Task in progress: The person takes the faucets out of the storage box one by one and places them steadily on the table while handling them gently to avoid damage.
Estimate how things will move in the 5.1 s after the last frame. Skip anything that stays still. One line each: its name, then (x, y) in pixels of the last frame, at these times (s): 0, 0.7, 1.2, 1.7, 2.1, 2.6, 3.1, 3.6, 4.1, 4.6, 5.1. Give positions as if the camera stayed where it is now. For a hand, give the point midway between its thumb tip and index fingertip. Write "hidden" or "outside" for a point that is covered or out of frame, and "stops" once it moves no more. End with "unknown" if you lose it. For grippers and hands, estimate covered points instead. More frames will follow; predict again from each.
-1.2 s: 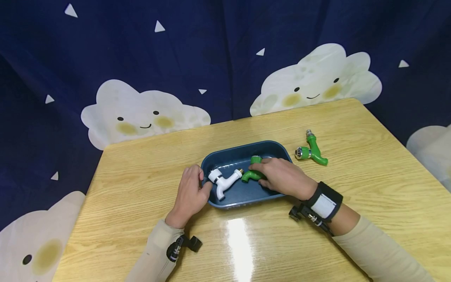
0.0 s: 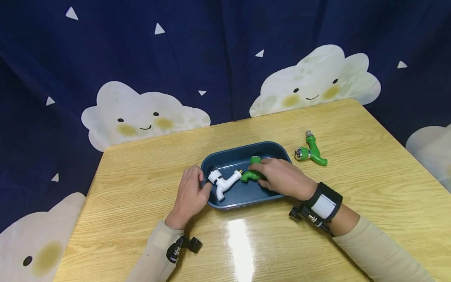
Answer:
right hand: (255, 176) (255, 176) (254, 175) (254, 175) (254, 174) (254, 174) (255, 170) (255, 171) (256, 169) stops

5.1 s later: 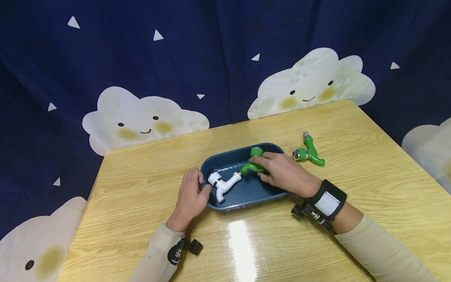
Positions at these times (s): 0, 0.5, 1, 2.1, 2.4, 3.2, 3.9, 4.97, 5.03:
green plastic faucet: (255, 165) (255, 164) (256, 162) (258, 159) (260, 158) (261, 156) (264, 153) (271, 147) (271, 147)
right hand: (256, 168) (256, 166) (257, 164) (258, 161) (259, 160) (262, 158) (264, 155) (270, 150) (270, 150)

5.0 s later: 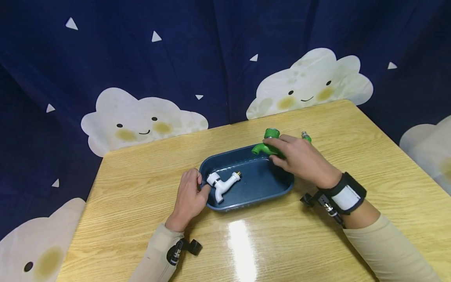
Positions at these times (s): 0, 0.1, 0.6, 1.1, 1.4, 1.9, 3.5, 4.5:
green plastic faucet: (269, 147) (269, 147) (272, 145) (274, 143) (275, 143) (277, 142) (283, 139) (285, 140)
right hand: (269, 150) (269, 150) (271, 148) (273, 146) (274, 146) (276, 146) (282, 142) (284, 141)

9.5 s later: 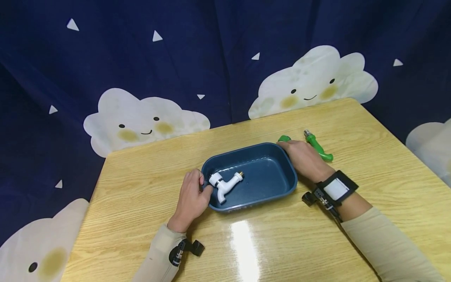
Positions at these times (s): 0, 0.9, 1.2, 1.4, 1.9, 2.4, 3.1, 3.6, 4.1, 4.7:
right hand: (280, 146) (281, 148) (284, 147) (285, 147) (286, 143) (285, 141) (282, 142) (277, 145) (273, 150) (270, 151)

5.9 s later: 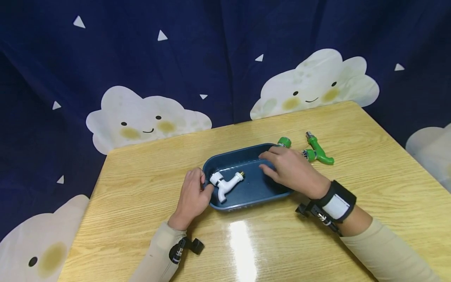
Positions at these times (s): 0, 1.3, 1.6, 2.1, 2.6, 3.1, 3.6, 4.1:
right hand: (262, 162) (238, 177) (232, 182) (224, 189) (224, 193) (228, 191) (229, 187) (230, 191)

